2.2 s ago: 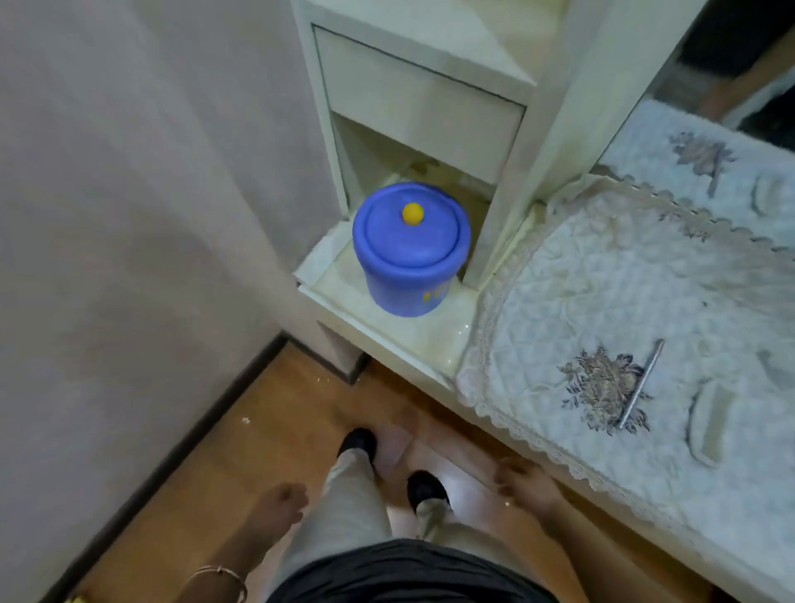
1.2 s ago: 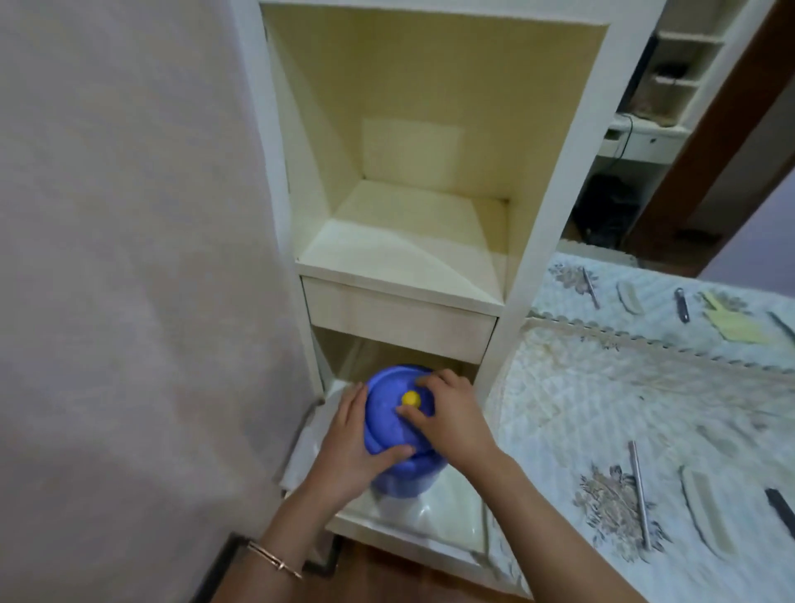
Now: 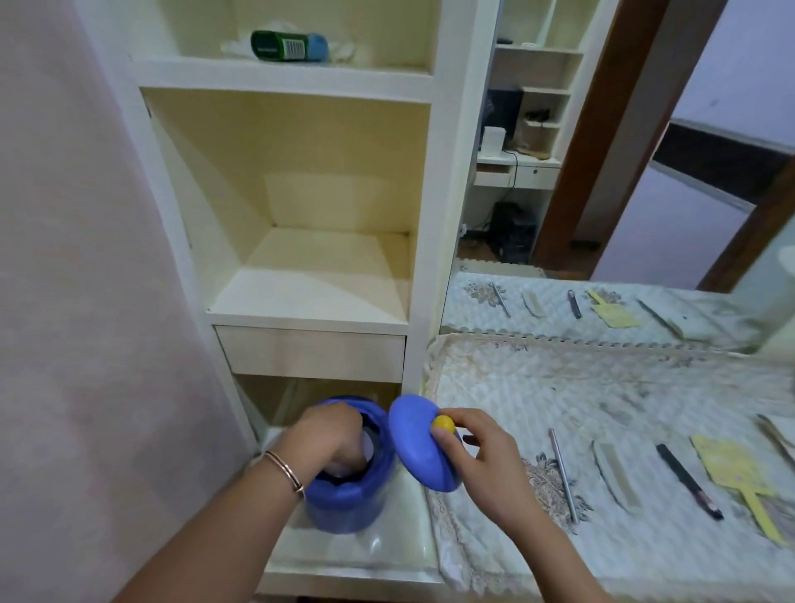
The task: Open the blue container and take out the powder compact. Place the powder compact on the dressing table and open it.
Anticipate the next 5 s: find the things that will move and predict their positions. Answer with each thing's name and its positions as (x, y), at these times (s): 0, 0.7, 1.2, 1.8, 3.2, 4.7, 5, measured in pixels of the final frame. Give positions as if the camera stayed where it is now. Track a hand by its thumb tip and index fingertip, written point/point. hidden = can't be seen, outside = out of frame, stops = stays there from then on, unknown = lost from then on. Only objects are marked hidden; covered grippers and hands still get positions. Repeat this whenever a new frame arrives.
blue lid with yellow knob: (424, 443) (339, 440) (343, 442) (330, 444) stops
white round powder compact: (361, 445) (238, 454) (269, 455) (502, 488) (549, 436) (522, 451) (522, 451)
thin silver makeup pen: (563, 475) (563, 475) (563, 475) (563, 475) (563, 475) (575, 456) (597, 448)
left hand: (359, 451)/(343, 444) (265, 474)/(231, 436) (291, 477)/(261, 417) (521, 513)/(493, 445) (569, 460)/(535, 408) (548, 418)/(546, 404) (565, 404)/(570, 405)
right hand: (433, 429)/(430, 418) (333, 428)/(338, 416) (348, 447)/(348, 406) (569, 515)/(554, 504) (556, 410)/(542, 416) (562, 450)/(557, 447) (577, 436)/(579, 440)

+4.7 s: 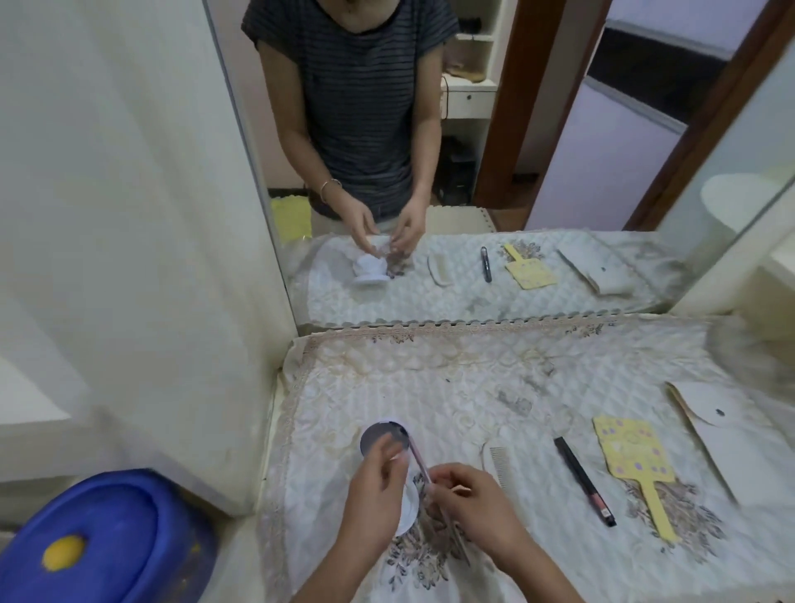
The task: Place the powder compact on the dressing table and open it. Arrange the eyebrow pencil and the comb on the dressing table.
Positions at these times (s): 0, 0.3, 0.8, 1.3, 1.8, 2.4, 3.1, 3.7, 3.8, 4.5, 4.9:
thin silver makeup pen: (437, 497) (452, 497) (481, 505) (462, 512) (461, 501) stops
small pinkish silver pen cap: hidden (423, 440) (439, 485) hidden hidden (443, 494) stops
black eyebrow pencil: (585, 481) (585, 481) (585, 481) (585, 481) (583, 474) (583, 447) (516, 492) (492, 498) stops
short black pencil cap: hidden hidden hidden hidden hidden (554, 432) (475, 478) (470, 476) (474, 475) (478, 486) (478, 486)
white comb: (499, 472) (499, 472) (499, 472) (499, 472) (508, 490) hidden hidden (504, 475) stops
left hand: (406, 450)/(407, 430) (427, 430)/(434, 430) (447, 475)/(443, 470) (442, 468)/(435, 470) (505, 471)/(508, 467) (552, 419)/(552, 420) (486, 470)/(479, 469) (478, 463)/(467, 470) (480, 464)/(469, 470) (638, 467)/(631, 454) (722, 446)/(707, 428)
right hand: (425, 486)/(418, 485) (436, 475)/(432, 488) (472, 479)/(466, 485) (465, 484)/(461, 476) (570, 471)/(571, 465) (569, 453)/(578, 453) (507, 484)/(504, 477) (489, 475)/(490, 471) (489, 476)/(491, 468) (704, 480)/(705, 481) (752, 440)/(740, 418)

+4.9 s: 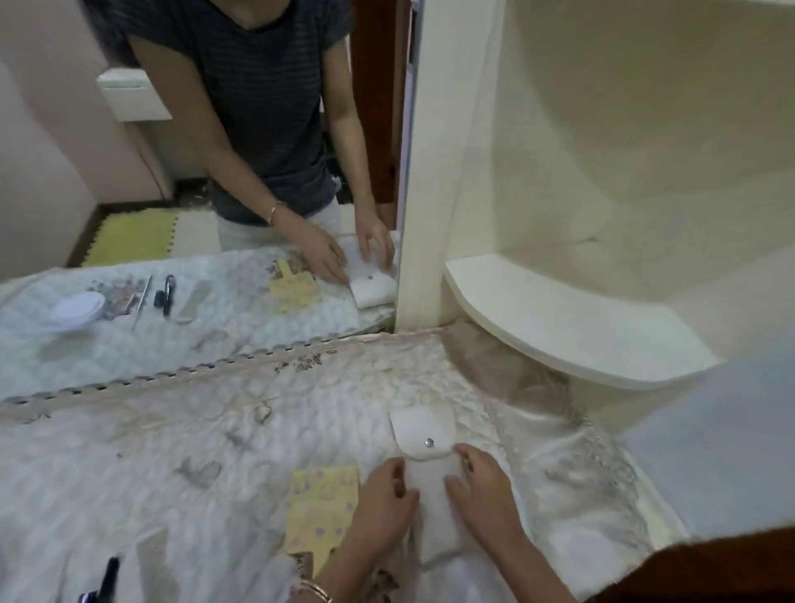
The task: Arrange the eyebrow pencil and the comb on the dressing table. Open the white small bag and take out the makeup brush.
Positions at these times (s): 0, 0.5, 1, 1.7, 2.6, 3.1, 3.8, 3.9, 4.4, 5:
white snap pouch: (434, 482) (404, 487) (333, 543) (306, 579) (307, 592) (307, 590) (286, 577) (295, 577) (331, 590) (324, 593)
wide-headed silver makeup brush: hidden hidden hidden hidden hidden (281, 581) outside stops
medium silver makeup brush: hidden hidden hidden hidden hidden (353, 501) (399, 542) stops
left hand: (413, 489)/(412, 464) (400, 436)/(393, 437) (331, 530)/(329, 503) (302, 561)/(310, 525) (311, 580)/(322, 549) (312, 577)/(324, 552) (282, 547)/(287, 539) (295, 548)/(298, 537) (330, 569)/(340, 542) (323, 576)/(335, 554)
right hand: (447, 474)/(453, 444) (423, 455)/(422, 408) (383, 398)/(394, 418) (305, 510)/(302, 483) (323, 536)/(337, 533) (361, 454)/(364, 449) (387, 484)/(409, 451) (366, 477)/(381, 444) (341, 510)/(346, 503) (353, 520)/(352, 515)

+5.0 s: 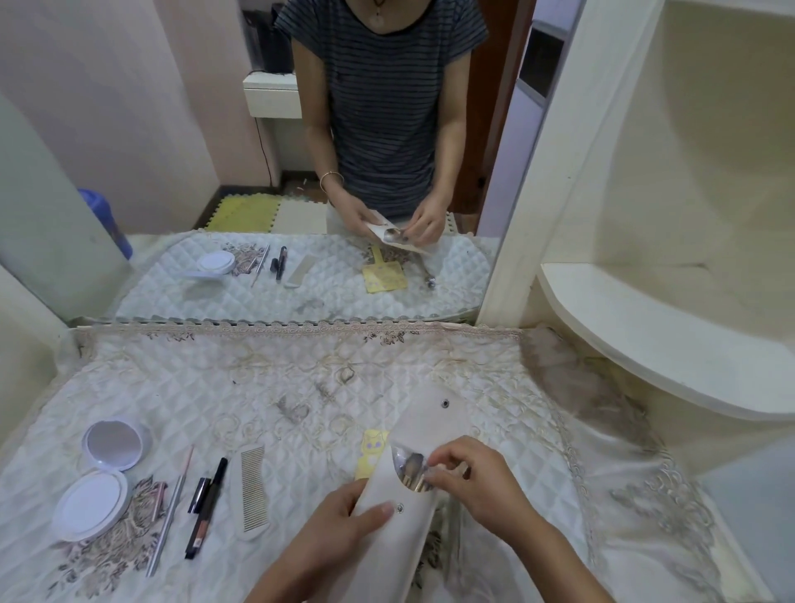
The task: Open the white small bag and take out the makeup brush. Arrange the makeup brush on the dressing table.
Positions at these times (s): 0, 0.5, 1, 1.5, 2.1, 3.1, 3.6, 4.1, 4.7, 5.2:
yellow hand mirror: (371, 455) (371, 455) (371, 455) (371, 455) (371, 455) (371, 455) (386, 472) (296, 468) (291, 462) (293, 475)
white snap pouch: (391, 527) (381, 526) (368, 509) (414, 518) (406, 511) (427, 509) (445, 508) (378, 499) (352, 500) (352, 490)
wide-headed silver makeup brush: (453, 528) (453, 528) (453, 528) (453, 528) (453, 528) (453, 528) (453, 528) (453, 528) (453, 528) (440, 483)
slim silver and gold makeup brush: hidden (414, 476) (497, 504) (466, 468) stops
left hand: (396, 509)/(405, 497) (396, 504)/(403, 484) (377, 484)/(378, 477) (421, 512)/(421, 486) (406, 484)/(419, 483) (420, 471)/(428, 479) (399, 508)/(375, 508) (310, 505)/(286, 526) (309, 491)/(315, 481) (407, 515)/(395, 491)
right hand: (424, 473)/(425, 468) (416, 479)/(424, 478) (520, 443)/(521, 433) (459, 385)/(471, 359) (410, 473)/(402, 469) (424, 497)/(423, 483) (444, 479)/(447, 474) (373, 453)/(384, 453) (344, 493)/(370, 442) (422, 531)/(430, 508)

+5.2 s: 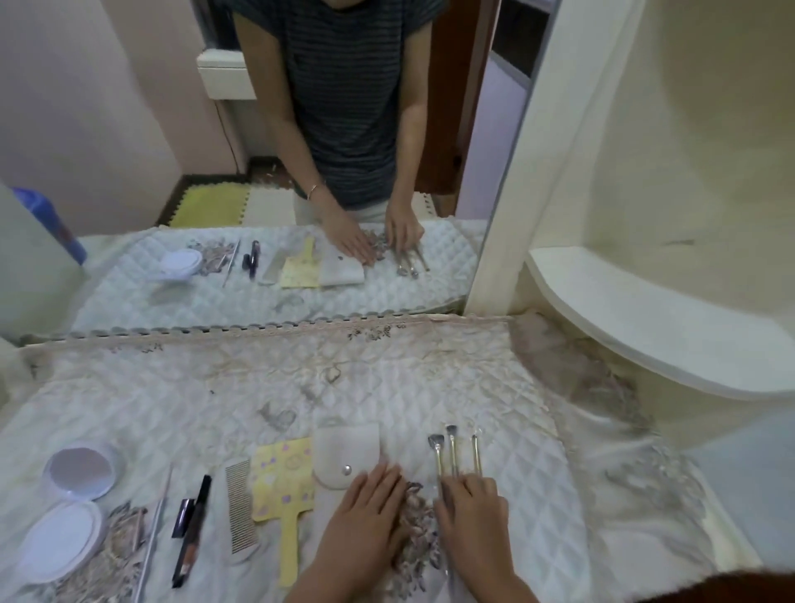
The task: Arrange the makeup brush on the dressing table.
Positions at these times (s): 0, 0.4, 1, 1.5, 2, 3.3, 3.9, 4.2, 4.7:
wide-headed silver makeup brush: (441, 491) (394, 509) (392, 500) (391, 482) (390, 507) (388, 483) (392, 505) (388, 497) (388, 498)
medium silver makeup brush: (456, 479) (456, 479) (416, 477) (421, 490) (407, 502) (401, 487) (406, 500) (404, 476) (407, 482)
slim silver and gold makeup brush: (478, 479) (478, 479) (439, 473) (432, 490) (417, 500) (427, 502) (424, 489) (418, 470) (418, 477)
left hand: (406, 516)/(392, 491) (390, 518)/(382, 470) (412, 534)/(392, 487) (422, 535)/(418, 492) (384, 521)/(368, 476) (416, 531)/(412, 507) (394, 528)/(388, 492) (347, 541)/(333, 507) (344, 545)/(334, 522)
right hand: (422, 531)/(429, 507) (400, 491)/(390, 485) (415, 483)/(402, 445) (419, 504)/(418, 480) (402, 503)/(404, 491) (423, 504)/(418, 489) (402, 511)/(395, 490) (386, 491)/(379, 453) (390, 490)/(382, 466)

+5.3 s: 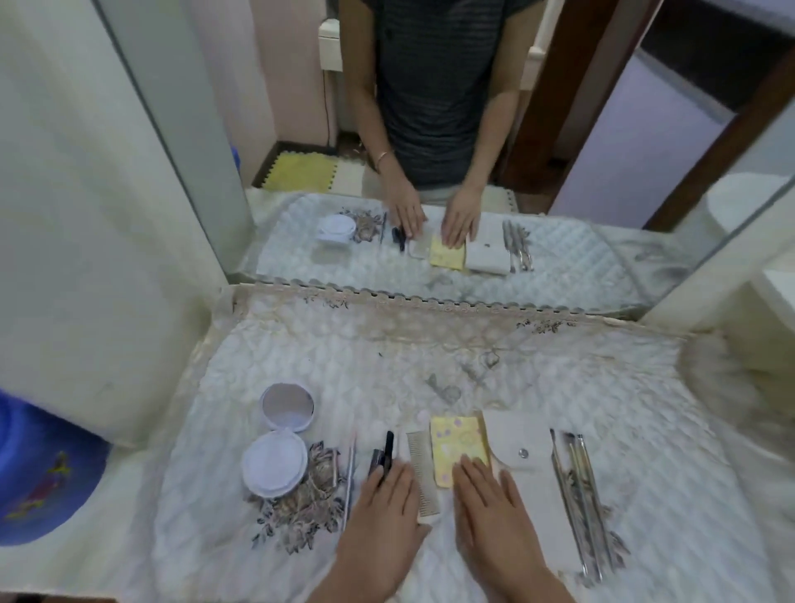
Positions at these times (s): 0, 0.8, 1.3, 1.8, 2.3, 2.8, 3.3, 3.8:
white round powder compact: (280, 443) (280, 443) (280, 443) (280, 443) (300, 446) (333, 446) stops
thin silver makeup pen: (349, 482) (356, 453) (370, 474) stops
black eyebrow pencil: (386, 466) (386, 465) (390, 479) stops
white comb: (422, 476) (415, 449) (418, 447) (418, 448) (416, 468) stops
left hand: (422, 529)/(400, 508) (346, 511)/(357, 470) (377, 483)/(380, 479) (355, 485)/(352, 433) (332, 492)/(300, 438) (351, 495)/(332, 446) (353, 501)/(334, 450) (351, 503)/(336, 451)
right hand: (464, 490)/(454, 485) (373, 477)/(368, 489) (388, 480)/(386, 461) (386, 510)/(388, 463) (419, 506)/(416, 465) (430, 517)/(432, 471) (437, 488)/(429, 479) (419, 490)/(413, 481)

